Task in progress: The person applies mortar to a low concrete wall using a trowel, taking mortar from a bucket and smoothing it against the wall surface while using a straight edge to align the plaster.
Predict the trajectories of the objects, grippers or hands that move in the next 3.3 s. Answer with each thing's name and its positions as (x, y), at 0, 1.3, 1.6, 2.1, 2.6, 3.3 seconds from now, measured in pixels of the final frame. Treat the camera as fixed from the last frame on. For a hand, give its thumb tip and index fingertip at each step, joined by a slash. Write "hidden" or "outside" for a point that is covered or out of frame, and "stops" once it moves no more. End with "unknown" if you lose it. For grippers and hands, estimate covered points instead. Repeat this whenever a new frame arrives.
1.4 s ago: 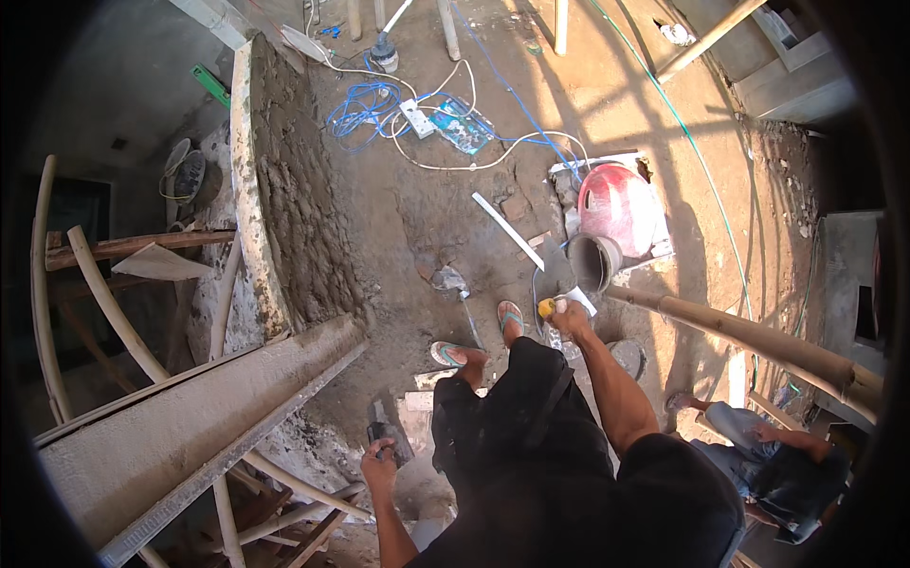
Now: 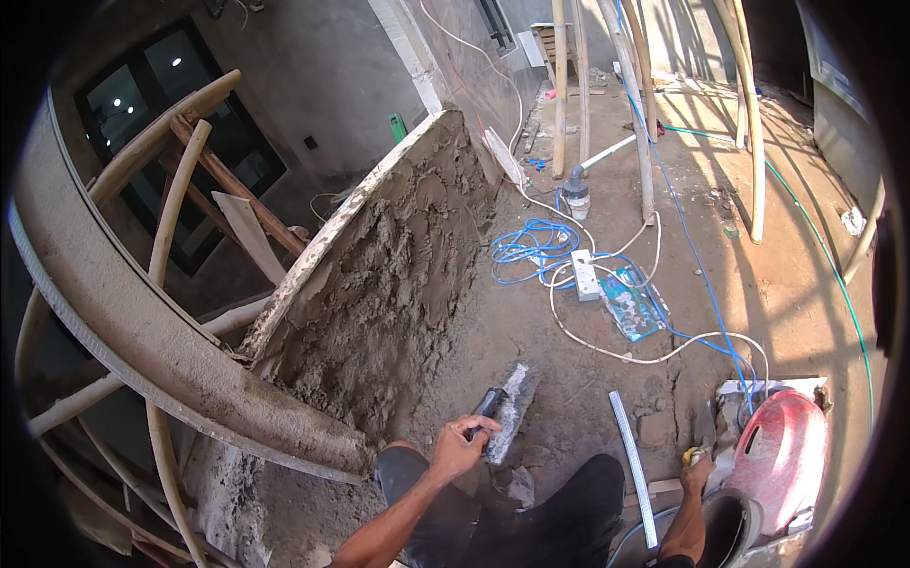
pointed trowel with pale handle: hidden hidden outside outside hidden (600, 387)
bucket of mortar: outside outside outside outside outside (569, 395)
rectangular finishing trowel with black handle: (505, 412) (702, 401) stops
left hand: (486, 433)/(497, 428) (590, 420)/(593, 415) (521, 402)/(523, 396) (477, 397)/(481, 391) (484, 401)/(488, 398) (396, 516)/(369, 507)

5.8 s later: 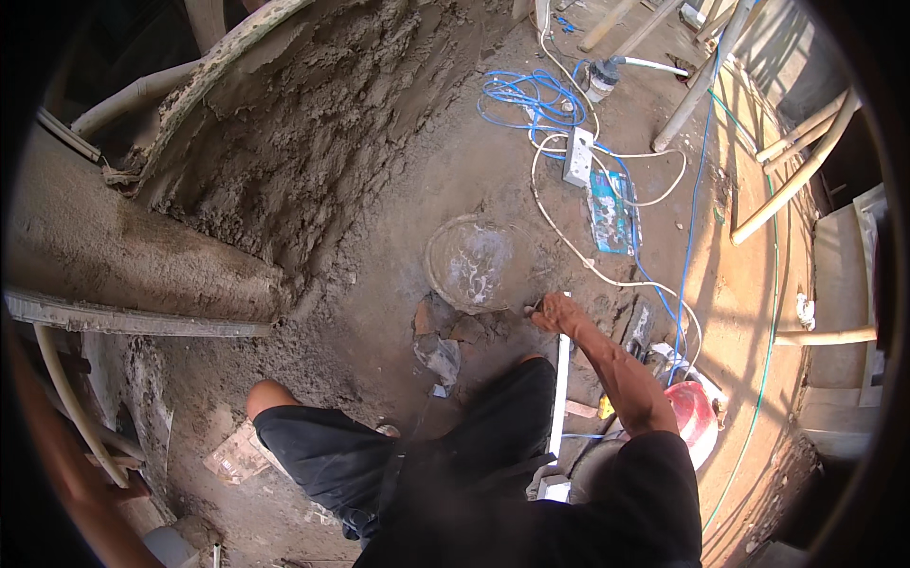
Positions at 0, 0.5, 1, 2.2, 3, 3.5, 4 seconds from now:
pointed trowel with pale handle: (523, 315) (502, 281) (542, 269) (277, 171) (347, 22) (324, 70) (395, 6)
right hand: (531, 315)/(547, 316) (511, 301)/(529, 314) (532, 287)/(525, 279) (260, 217)/(283, 195) (355, 9)/(334, 34) (339, 71)/(325, 95) (402, 4)/(385, 29)

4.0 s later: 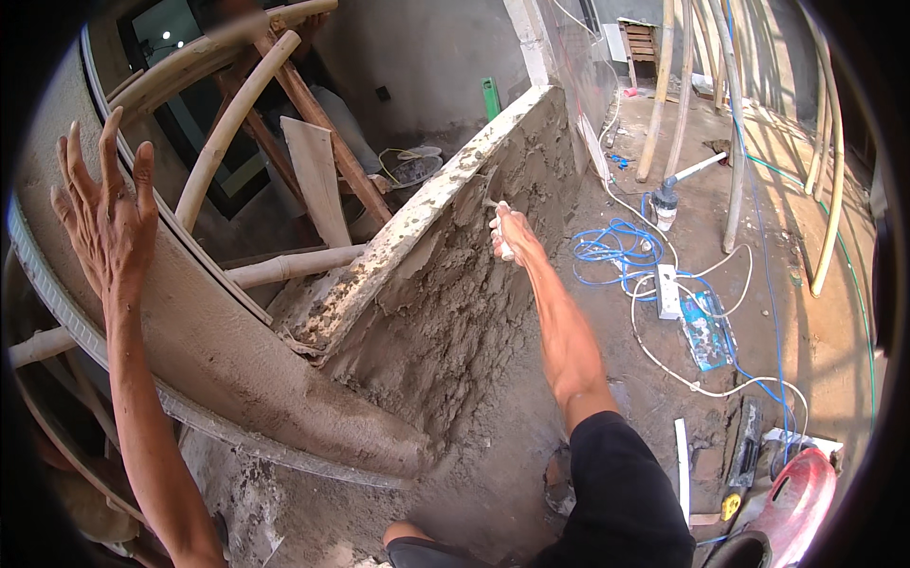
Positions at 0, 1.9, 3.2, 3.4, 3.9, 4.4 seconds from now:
pointed trowel with pale handle: (495, 203) (613, 428) (412, 344) (469, 359) (450, 261) (402, 295)
left hand: (148, 156)/(119, 105) (137, 143)/(100, 104) (136, 158)/(111, 115) stops
right hand: (499, 201)/(492, 225) (622, 434)/(639, 448) (390, 396)/(404, 371) (473, 377)/(466, 384) (459, 257)/(443, 282) (402, 282)/(399, 301)

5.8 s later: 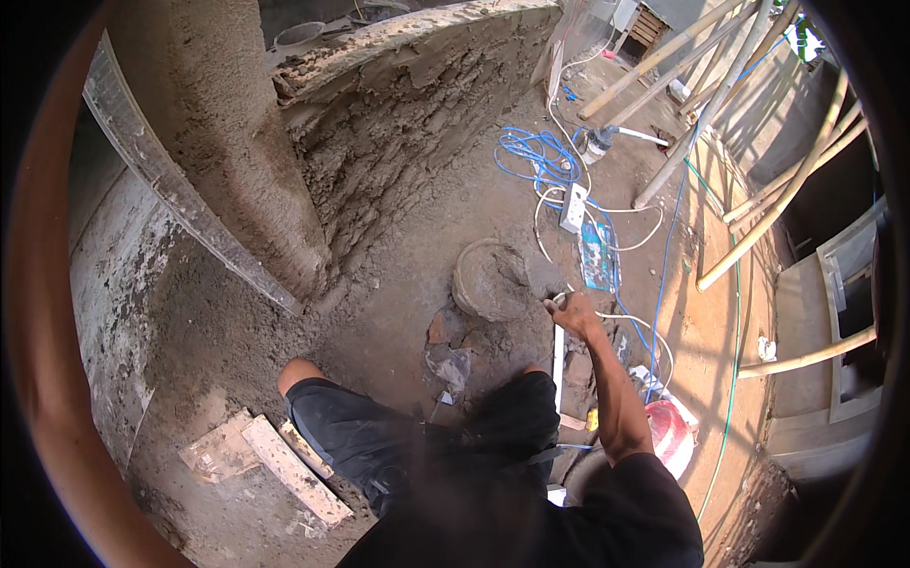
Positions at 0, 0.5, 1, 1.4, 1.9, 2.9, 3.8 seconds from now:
pointed trowel with pale handle: (537, 297) (524, 317) (498, 297) (514, 293) (580, 263) (316, 197) (218, 220)
right hand: (547, 301)/(561, 306) (534, 327)/(547, 332) (509, 307)/(517, 323) (511, 302)/(503, 308) (533, 256)/(561, 249) (338, 209)/(300, 221) (235, 249)/(220, 275)

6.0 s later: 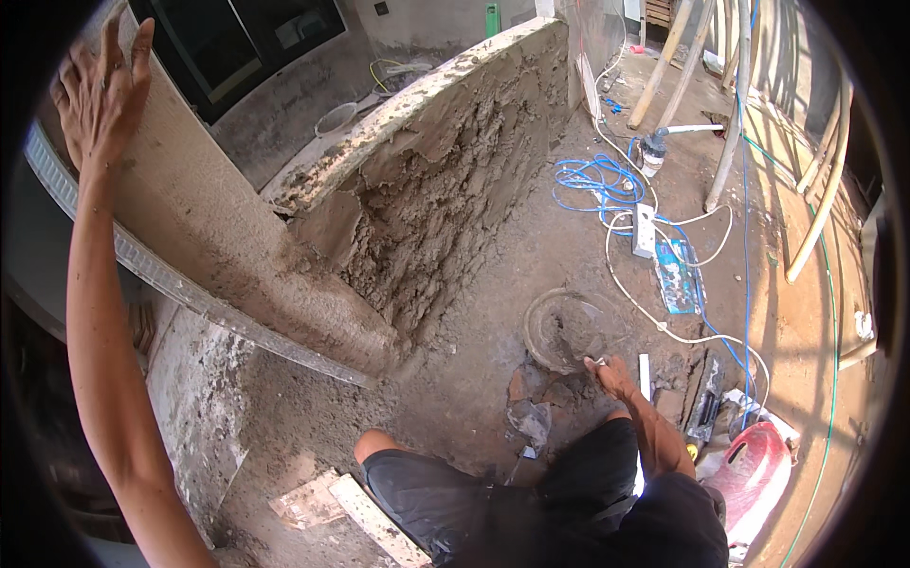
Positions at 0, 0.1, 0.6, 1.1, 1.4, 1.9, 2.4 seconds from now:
pointed trowel with pale handle: (579, 351) (580, 345) (610, 335) (528, 351) (309, 420) (408, 378) (384, 357)
right hand: (587, 359)/(597, 375) (584, 360)/(593, 375) (602, 350)/(596, 343) (480, 360)/(519, 352) (307, 466)/(315, 440) (386, 386)/(389, 390) (352, 370)/(359, 376)

